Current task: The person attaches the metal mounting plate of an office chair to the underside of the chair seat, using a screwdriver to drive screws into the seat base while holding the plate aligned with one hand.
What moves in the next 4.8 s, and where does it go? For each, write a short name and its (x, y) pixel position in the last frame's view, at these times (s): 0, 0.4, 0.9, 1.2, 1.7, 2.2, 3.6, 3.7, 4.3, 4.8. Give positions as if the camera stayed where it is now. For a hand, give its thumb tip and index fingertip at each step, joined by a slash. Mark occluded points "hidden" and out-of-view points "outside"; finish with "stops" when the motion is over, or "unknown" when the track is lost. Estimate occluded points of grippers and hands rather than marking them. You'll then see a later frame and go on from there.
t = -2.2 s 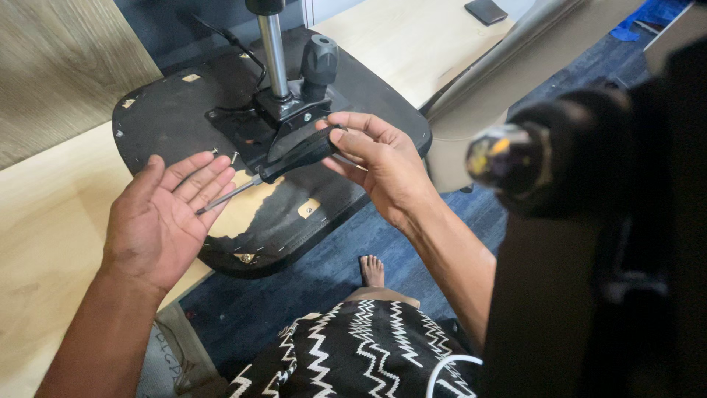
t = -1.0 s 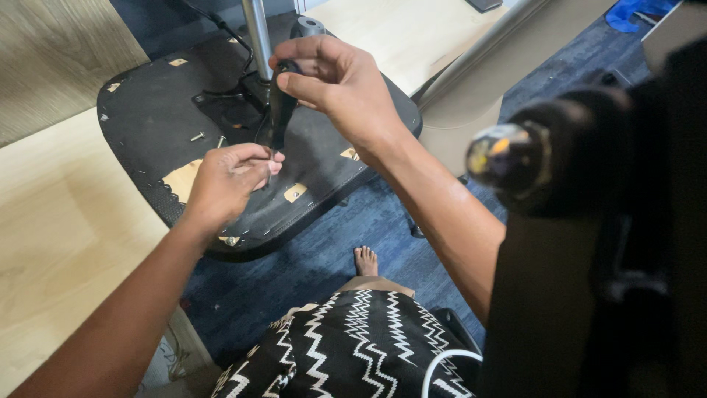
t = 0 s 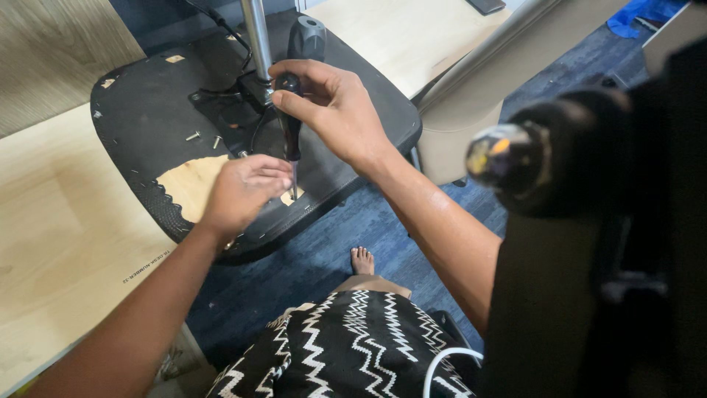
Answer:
black-handled screwdriver: (292, 135) (288, 132) (286, 134) (289, 134) (305, 129) (309, 128) (312, 132) (310, 133) (299, 134) (292, 136)
small silver screw: (242, 155) (243, 157) (238, 187) (275, 194) (279, 190) (289, 194) stops
left hand: (285, 183)/(290, 171) (263, 162)/(246, 153) (242, 187)/(241, 179) (276, 198)/(277, 190) (277, 192)/(278, 187) (288, 198)/(276, 175) (291, 198)/(272, 177) (291, 198)/(272, 173) (292, 200)/(274, 171) (292, 199)/(279, 170)
right hand: (272, 97)/(267, 73) (275, 98)/(271, 68) (280, 102)/(277, 77) (282, 103)/(279, 76) (305, 98)/(305, 69) (309, 96)/(310, 68) (312, 101)/(312, 75) (309, 103)/(310, 76) (293, 108)/(294, 82) (269, 111)/(278, 64)

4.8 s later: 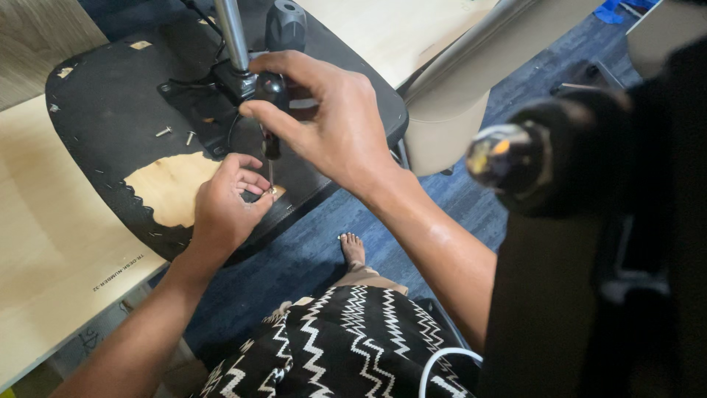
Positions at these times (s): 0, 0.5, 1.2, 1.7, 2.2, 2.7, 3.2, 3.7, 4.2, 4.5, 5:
black-handled screwdriver: (271, 135) (269, 138) (251, 135) (253, 145) (255, 146) (253, 146) (262, 145) (269, 131) (292, 117) (286, 120) (276, 137)
left hand: (274, 196)/(259, 166) (272, 166)/(268, 150) (262, 145)/(261, 123) (263, 142)/(251, 110) (264, 146)/(241, 116) (259, 174)/(255, 134) (279, 205)/(275, 191) (280, 195)/(271, 158) (267, 181)/(270, 170) (273, 192)/(276, 182) (273, 200)/(275, 191)
right hand: (244, 108)/(252, 54) (250, 92)/(250, 58) (229, 107)/(232, 64) (223, 111)/(231, 82) (218, 104)/(239, 74) (251, 129)/(226, 95) (261, 133)/(234, 100) (271, 102)/(250, 70) (298, 87)/(280, 55) (291, 92)/(276, 63) (283, 116)/(266, 84)

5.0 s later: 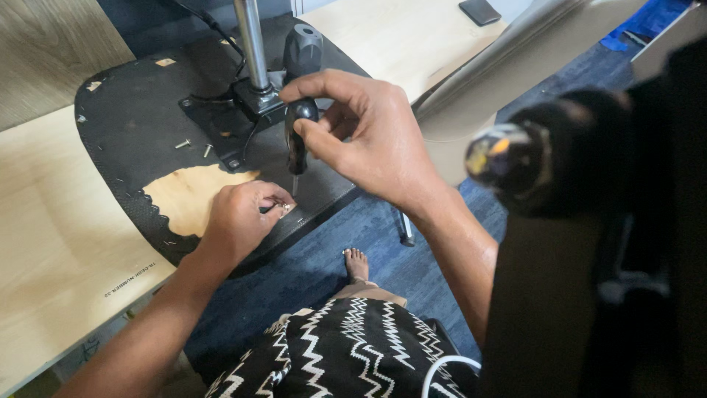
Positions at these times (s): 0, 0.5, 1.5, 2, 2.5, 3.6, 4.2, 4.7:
black-handled screwdriver: (297, 147) (291, 155) (293, 161) (286, 163) (286, 162) (282, 165) (286, 160) (274, 164)
left hand: (286, 209)/(288, 201) (289, 210)/(279, 187) (295, 195)/(291, 185) (297, 188)/(298, 180) (297, 188)/(297, 173) (291, 178)/(282, 154) (295, 169)/(280, 139) (274, 170)/(265, 134)
right hand: (305, 127)/(290, 98) (297, 135)/(282, 106) (267, 142)/(279, 110) (262, 138)/(284, 104) (263, 143)/(295, 114) (266, 152)/(278, 117) (269, 137)/(271, 110) (271, 139)/(244, 115)

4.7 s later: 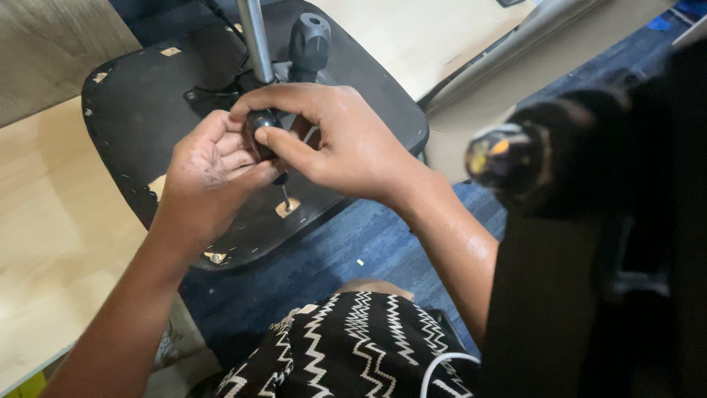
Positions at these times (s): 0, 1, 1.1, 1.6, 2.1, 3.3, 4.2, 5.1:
black-handled screwdriver: (274, 160) (274, 152) (273, 150) (275, 156) (280, 164) (294, 141) (287, 150) (285, 157)
left hand: (275, 165)/(266, 126) (275, 155)/(270, 124) (275, 155)/(270, 123) (283, 177)/(283, 138) (271, 188)/(263, 150) outside (281, 160)/(259, 103) (287, 163)/(280, 127)
right hand: (268, 136)/(240, 108) (263, 128)/(248, 95) (261, 125)/(246, 91) (255, 141)/(264, 109) (263, 169)/(251, 121) (278, 108)/(278, 88) (259, 124)/(293, 101) (258, 135)/(258, 82)

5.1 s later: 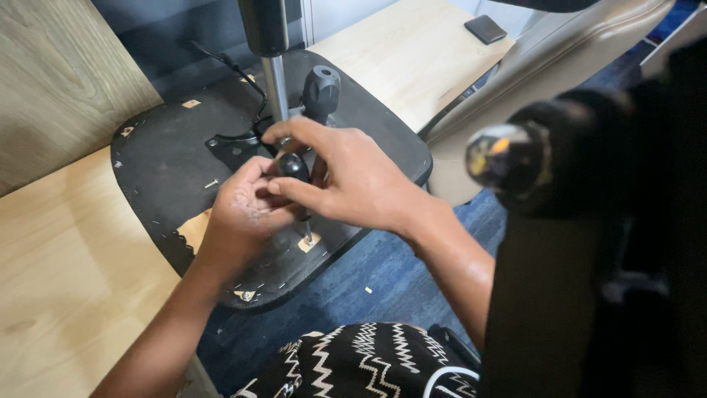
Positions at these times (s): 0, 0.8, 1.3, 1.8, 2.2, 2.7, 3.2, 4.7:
left hand: (301, 206)/(293, 174) (310, 211)/(311, 181) (303, 200)/(299, 175) (303, 199)/(300, 174) (317, 206)/(318, 183) (325, 223)/(310, 196) (312, 217)/(292, 190) (311, 229)/(306, 200)
right hand: (280, 187)/(277, 140) (298, 166)/(296, 140) (303, 161)/(286, 134) (294, 170)/(286, 133) (290, 173)/(314, 145) (302, 179)/(306, 153) (283, 188)/(287, 149) (288, 191)/(290, 148)

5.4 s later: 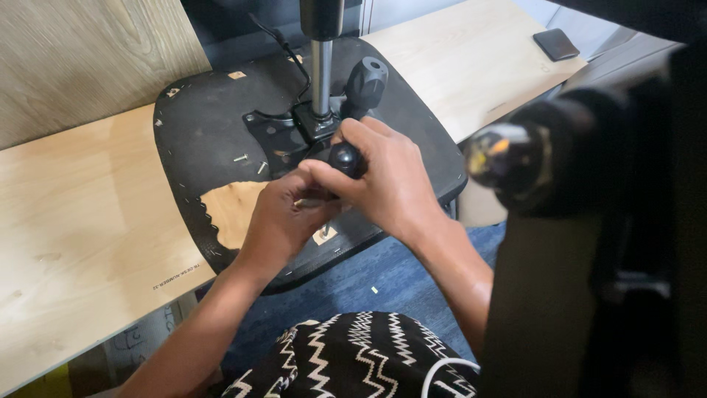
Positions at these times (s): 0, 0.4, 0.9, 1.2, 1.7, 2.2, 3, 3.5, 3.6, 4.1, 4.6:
black-handled screwdriver: (336, 188) (329, 181) (337, 185) (333, 184) (332, 182) (336, 186) (337, 179) (331, 175) (332, 172) (329, 177) (328, 179)
left hand: (344, 204)/(343, 190) (333, 204)/(336, 181) (334, 208)/(334, 187) (334, 201)/(338, 185) (335, 193)/(333, 175) (334, 189)/(329, 169) (337, 197)/(343, 170) (329, 181)/(333, 156) (334, 189)/(335, 163) (327, 184)/(330, 164) (328, 185)/(326, 159)
right hand: (310, 168)/(348, 155) (317, 158)/(353, 142) (341, 166)/(337, 146) (327, 174)/(324, 136) (324, 162)/(322, 133) (320, 157)/(353, 133) (335, 149)/(337, 129) (336, 146)/(321, 118) (334, 144)/(331, 116) (337, 162)/(331, 121) (326, 163)/(318, 115)

